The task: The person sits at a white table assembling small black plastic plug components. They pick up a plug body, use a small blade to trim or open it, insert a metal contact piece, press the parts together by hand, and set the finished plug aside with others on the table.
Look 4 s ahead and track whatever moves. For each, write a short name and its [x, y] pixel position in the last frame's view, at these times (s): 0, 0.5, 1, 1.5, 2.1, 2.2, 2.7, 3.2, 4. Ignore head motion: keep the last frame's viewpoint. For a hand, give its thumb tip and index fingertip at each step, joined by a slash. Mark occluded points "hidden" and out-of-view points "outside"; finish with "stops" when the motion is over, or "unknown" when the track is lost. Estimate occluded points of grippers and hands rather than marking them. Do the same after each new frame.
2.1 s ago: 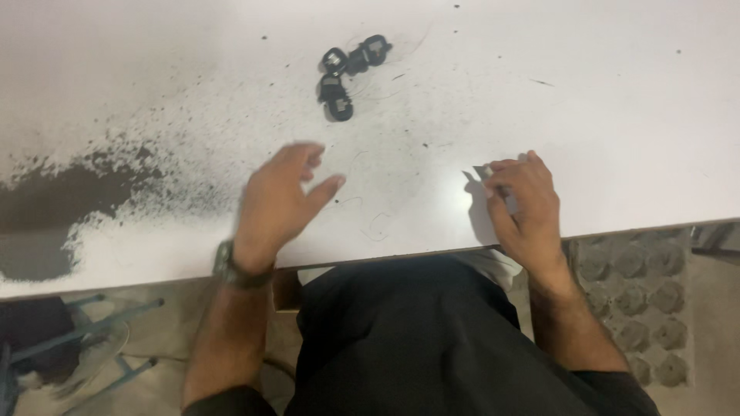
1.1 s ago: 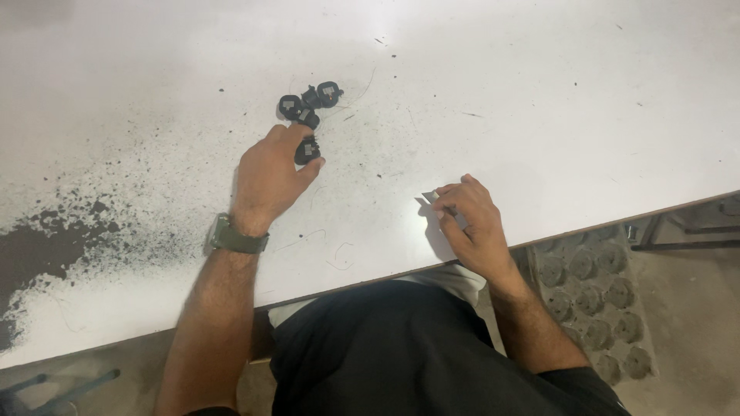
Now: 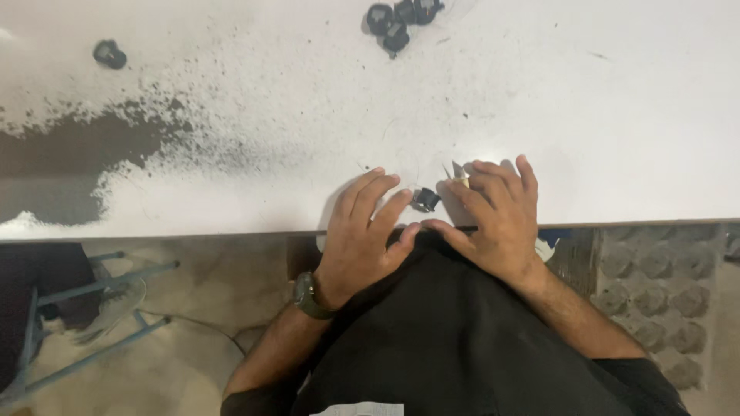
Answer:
small blade with taped handle: [460, 176] [448, 182] [445, 229] [440, 227] [444, 227] [444, 232] [436, 221] [455, 173] [446, 184]
left hand: [418, 229]/[413, 194] [409, 217]/[409, 207] [416, 218]/[412, 208] [416, 218]/[416, 210] [414, 216]/[409, 210] [415, 217]/[410, 209] [413, 218]/[411, 211] [409, 207]/[404, 189] [413, 219]/[410, 212]
right hand: [434, 222]/[447, 185] [425, 218]/[438, 192] [440, 228]/[448, 224] [439, 226]/[441, 222] [442, 227]/[447, 224] [442, 233]/[448, 231] [436, 221]/[438, 225] [445, 215]/[447, 191] [431, 218]/[439, 197]

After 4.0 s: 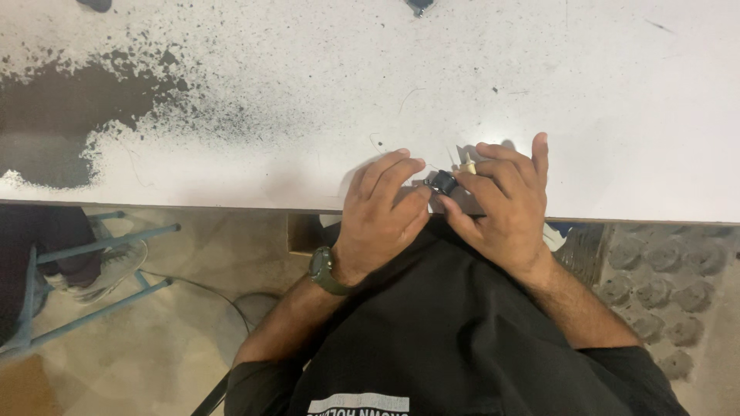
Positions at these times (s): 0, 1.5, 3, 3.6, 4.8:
small blade with taped handle: [466, 163] [462, 204] outside [527, 152] [478, 147]
black plastic plug body: [419, 5] [419, 5] [419, 5] [419, 5] [454, 174]
left hand: [427, 201]/[426, 192] [434, 196]/[424, 195] [244, 180]/[238, 184] [388, 95]/[368, 66] [450, 194]/[456, 162]
right hand: [446, 199]/[457, 177] [456, 205]/[463, 201] outside [531, 163]/[541, 150] [456, 192]/[470, 159]

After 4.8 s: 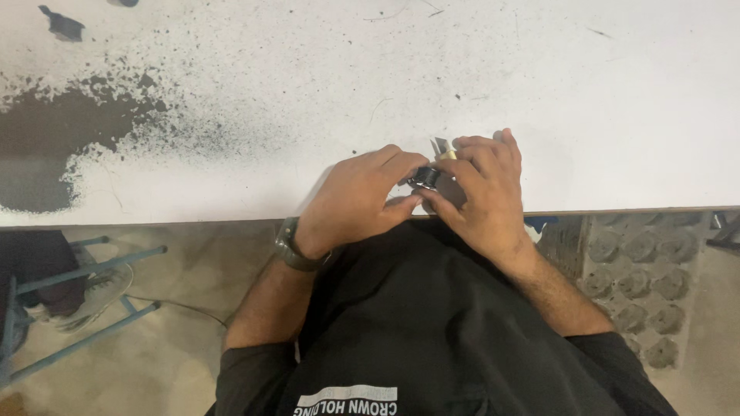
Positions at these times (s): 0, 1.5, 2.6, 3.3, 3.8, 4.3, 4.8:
small blade with taped handle: [446, 151] [446, 155] [438, 197] [435, 198] [437, 204] [437, 195] [463, 177]
left hand: [422, 197]/[424, 166] [417, 196]/[420, 186] [416, 194]/[411, 183] [420, 191]/[417, 185] [413, 193]/[409, 186] [415, 192]/[413, 183] [411, 191]/[401, 172]
right hand: [430, 196]/[440, 163] [427, 193]/[442, 169] [439, 199]/[445, 195] [432, 200]/[439, 199] [435, 207]/[444, 207] [438, 197]/[441, 198] [457, 188]/[450, 185]

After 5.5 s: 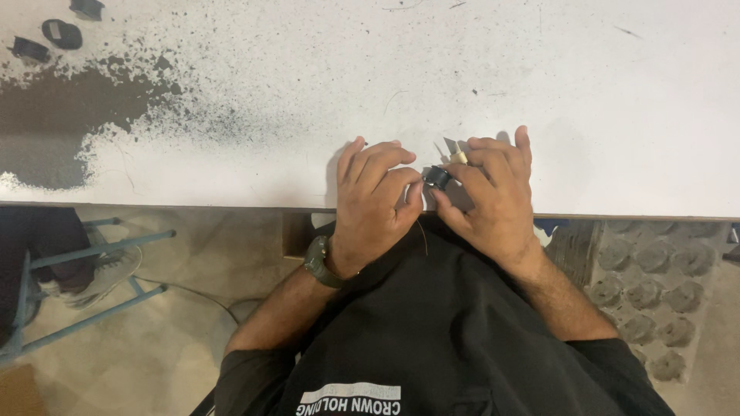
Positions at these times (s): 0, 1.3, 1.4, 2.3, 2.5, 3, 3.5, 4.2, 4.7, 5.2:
small blade with taped handle: [457, 154] [461, 200] [461, 208] outside outside [726, 129] [601, 119] [557, 130] [459, 155] [472, 152]
black plastic plug body: [437, 178] [442, 178] [443, 179] outside hidden hidden hidden hidden hidden hidden
black plastic plug body: hidden outside outside outside outside outside outside [437, 165] [444, 181] [438, 180]
left hand: [417, 185]/[414, 178] [424, 187]/[414, 183] [427, 187]/[416, 186] [417, 201]/[418, 195] [407, 203]/[408, 197] [169, 209]/[130, 186] outside [440, 184]/[423, 157] [418, 192]/[433, 166] [422, 195]/[423, 188]
right hand: [438, 195]/[448, 170] [458, 201]/[466, 190] [452, 202]/[459, 194] outside [739, 149]/outside [716, 143]/[739, 132] [604, 125]/[615, 112] [560, 160]/[548, 149] [437, 205]/[454, 167] [448, 198]/[457, 171]

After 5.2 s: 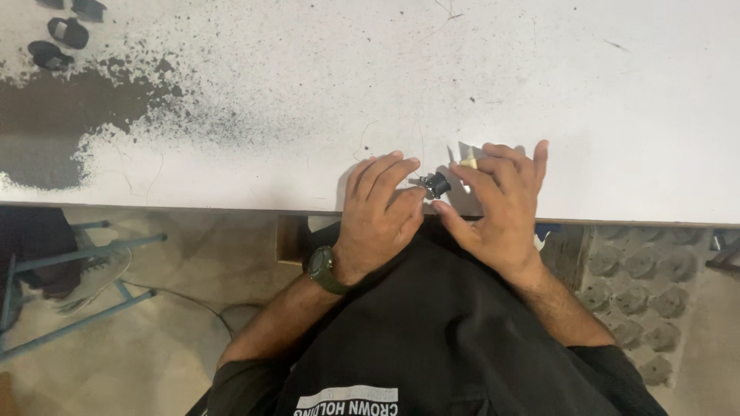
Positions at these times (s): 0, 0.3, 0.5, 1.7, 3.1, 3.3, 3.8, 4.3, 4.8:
small blade with taped handle: [467, 158] [451, 209] [450, 207] [446, 212] [455, 164] [458, 166] [456, 169] [480, 186] [454, 207]
right hand: [444, 203]/[453, 176] [448, 214]/[460, 205] [446, 209]/[455, 205] [445, 215]/[451, 216] [435, 200]/[444, 174] [436, 201]/[448, 178] [436, 204]/[445, 182] [461, 198]/[472, 193] [447, 207]/[450, 203]

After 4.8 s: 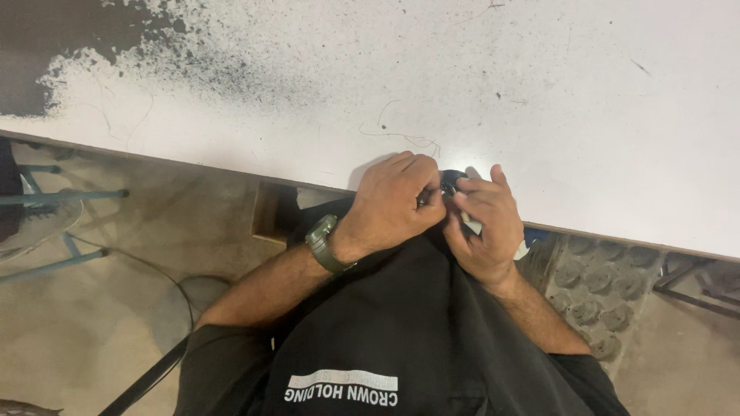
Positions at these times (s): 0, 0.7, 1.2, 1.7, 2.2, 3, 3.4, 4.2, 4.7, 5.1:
small blade with taped handle: [460, 203] [725, 162] [702, 162] [697, 160] [692, 155] [601, 150] [468, 153] [489, 153] [466, 212] [462, 208]
black plastic plug body: [451, 184] outside hidden hidden hidden hidden hidden hidden hidden hidden
black plastic plug body: hidden outside outside outside outside [435, 160] [444, 174] [453, 177] stops
left hand: [435, 192]/[426, 187] [412, 190]/[411, 187] [144, 127]/[142, 129] [205, 167]/[185, 134] outside [421, 170]/[441, 153] [423, 183]/[450, 155] [437, 196]/[426, 180] [442, 194]/[443, 182] [440, 189]/[440, 179]
right hand: [451, 202]/[459, 198] [706, 178]/[737, 173] [690, 173]/[714, 167] [682, 176]/[709, 163] [681, 172]/[709, 157] [603, 168]/[595, 161] [443, 193]/[457, 163] [454, 200]/[476, 173] [457, 208]/[470, 205] [454, 203]/[465, 200]

